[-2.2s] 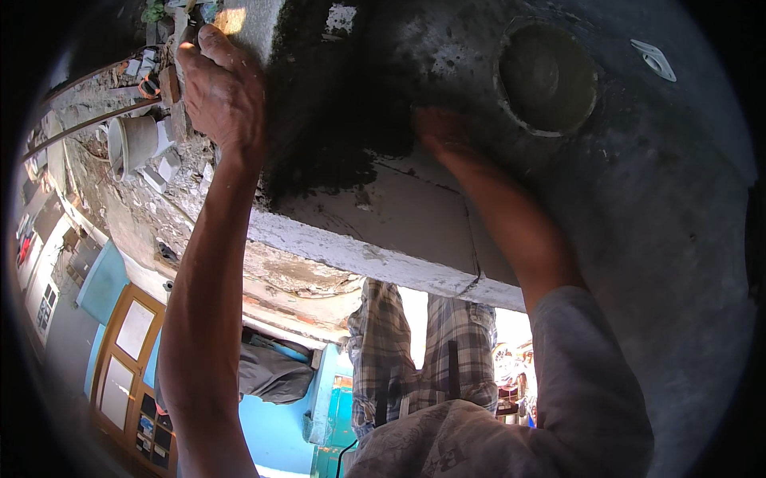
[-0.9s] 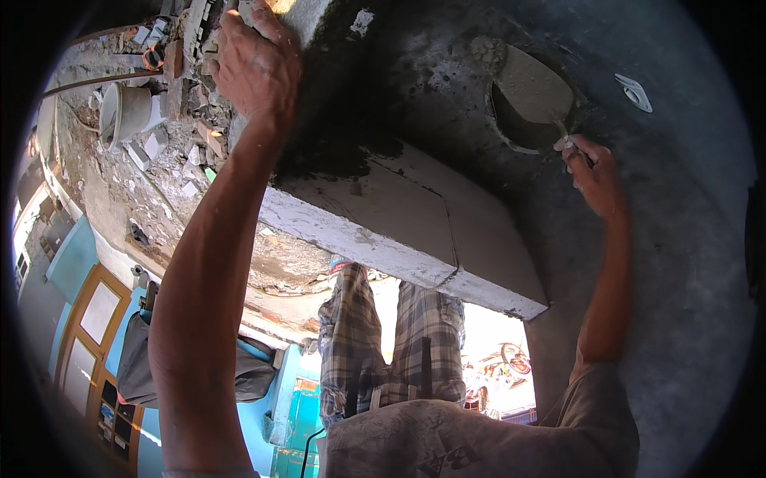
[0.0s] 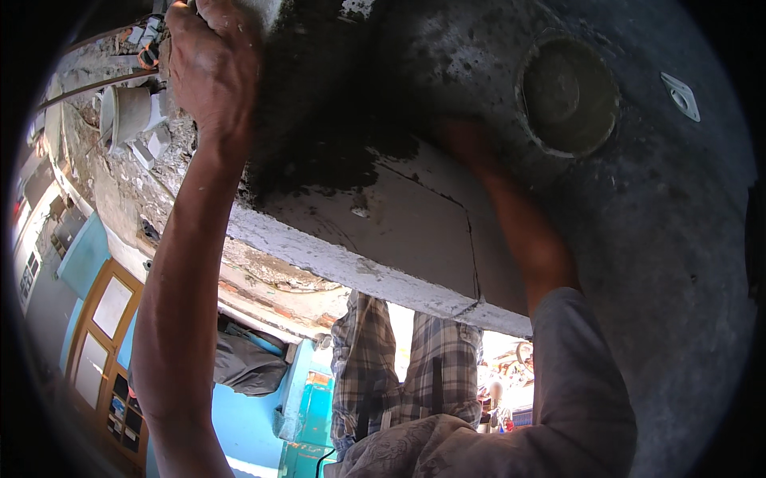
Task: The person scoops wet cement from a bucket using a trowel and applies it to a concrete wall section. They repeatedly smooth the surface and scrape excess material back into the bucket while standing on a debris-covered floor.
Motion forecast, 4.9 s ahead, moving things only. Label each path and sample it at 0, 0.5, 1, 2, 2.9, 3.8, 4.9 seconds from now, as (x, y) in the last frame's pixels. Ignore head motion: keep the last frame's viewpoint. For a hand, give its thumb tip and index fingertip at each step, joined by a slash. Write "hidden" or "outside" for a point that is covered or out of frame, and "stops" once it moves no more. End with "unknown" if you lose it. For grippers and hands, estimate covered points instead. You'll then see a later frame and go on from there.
pointed steel trowel with wooden handle: (460, 93) (468, 87) (507, 87) (556, 117) (562, 117) (562, 124) (535, 119)
left hand: outside/(189, 3) outside/(204, 5) outside/(193, 8) outside/(196, 14) outside/(200, 2) outside/(203, 15) outside/(201, 4)
right hand: (436, 128)/(437, 127) (498, 129)/(492, 135) (522, 157)/(522, 142) (564, 150)/(568, 160) (556, 180)/(563, 167) (568, 162)/(572, 169) (549, 182)/(555, 170)

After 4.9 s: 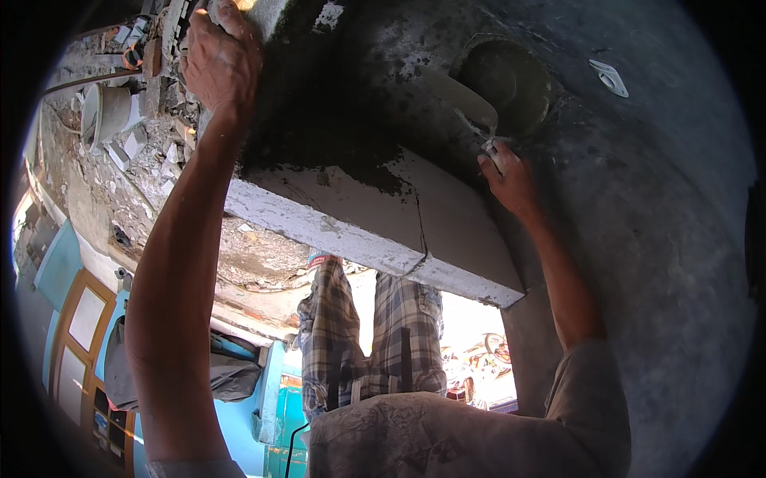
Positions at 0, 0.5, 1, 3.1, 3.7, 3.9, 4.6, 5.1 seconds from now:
pointed steel trowel with wooden handle: (472, 108) (496, 55) (511, 78) (499, 215) (463, 261) (427, 299) (378, 336) (413, 345)
left hand: (234, 1)/(207, 12) (237, 2)/(205, 14) (233, 5)/(210, 16) (413, 130)/(399, 114) (305, 257)/(304, 246) (294, 308)/(297, 291) (453, 418)/(477, 387) outside
right hand: (485, 159)/(492, 150) (510, 103)/(518, 85) (528, 106)/(533, 97) (451, 259)/(454, 246) (418, 312)/(432, 294) (398, 337)/(410, 324) (383, 336)/(373, 331) (439, 349)/(433, 340)

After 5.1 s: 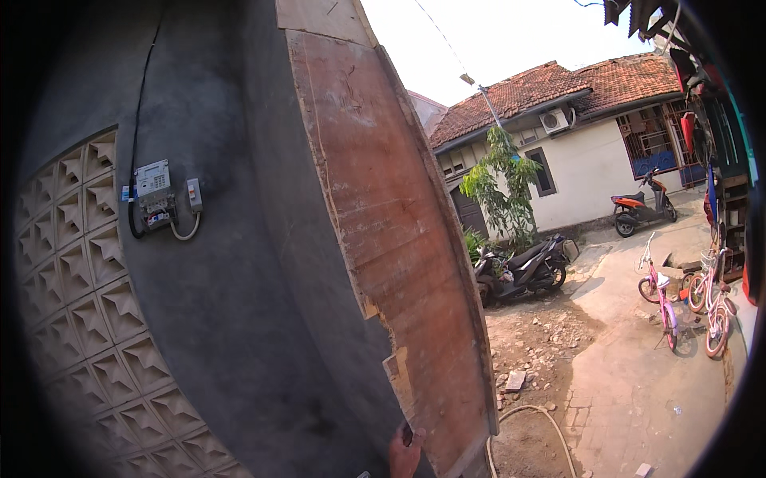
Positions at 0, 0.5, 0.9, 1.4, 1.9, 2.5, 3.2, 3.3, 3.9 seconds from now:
pointed steel trowel with wooden handle: outside outside (552, 442) (538, 307) (594, 328) (653, 382) (633, 413) (624, 421) (631, 455)
reddish-brown plywood board: (389, 215) (403, 293) (419, 333) (396, 244) (463, 256) (588, 377) (575, 465) (570, 468) outside
left hand: (421, 432)/(411, 425) (425, 425)/(423, 436) (432, 429)/(430, 438) (447, 440)/(444, 444) (481, 470)/(477, 472) outside outside/(540, 473) (538, 477)/(540, 474) (523, 474)/(524, 477)
right hand: outside outside (545, 468)/(548, 467) (510, 348)/(516, 349) (560, 372)/(569, 369) (628, 410)/(627, 405) (617, 432)/(618, 432) (613, 437)/(613, 437) (622, 474)/outside

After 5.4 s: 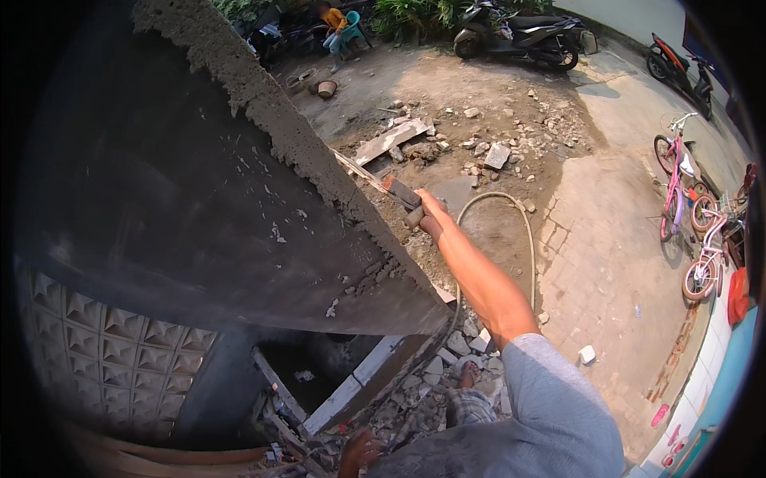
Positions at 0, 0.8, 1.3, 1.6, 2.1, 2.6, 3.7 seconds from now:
pointed steel trowel with wooden handle: (403, 198) (484, 305) (389, 333) (334, 286) (350, 289) (338, 171) (406, 264)
reddish-brown plywood board: (365, 174) (444, 284) hidden hidden hidden hidden hidden
left hand: (369, 437)/(369, 432) (230, 349)/(208, 317) (60, 153)/(52, 131) unknown
right hand: (417, 188)/(414, 194) (470, 338)/(473, 334) (377, 366)/(387, 354) (348, 358)/(365, 317) (356, 349)/(381, 332) (360, 274)/(377, 275) (409, 307)/(417, 320)

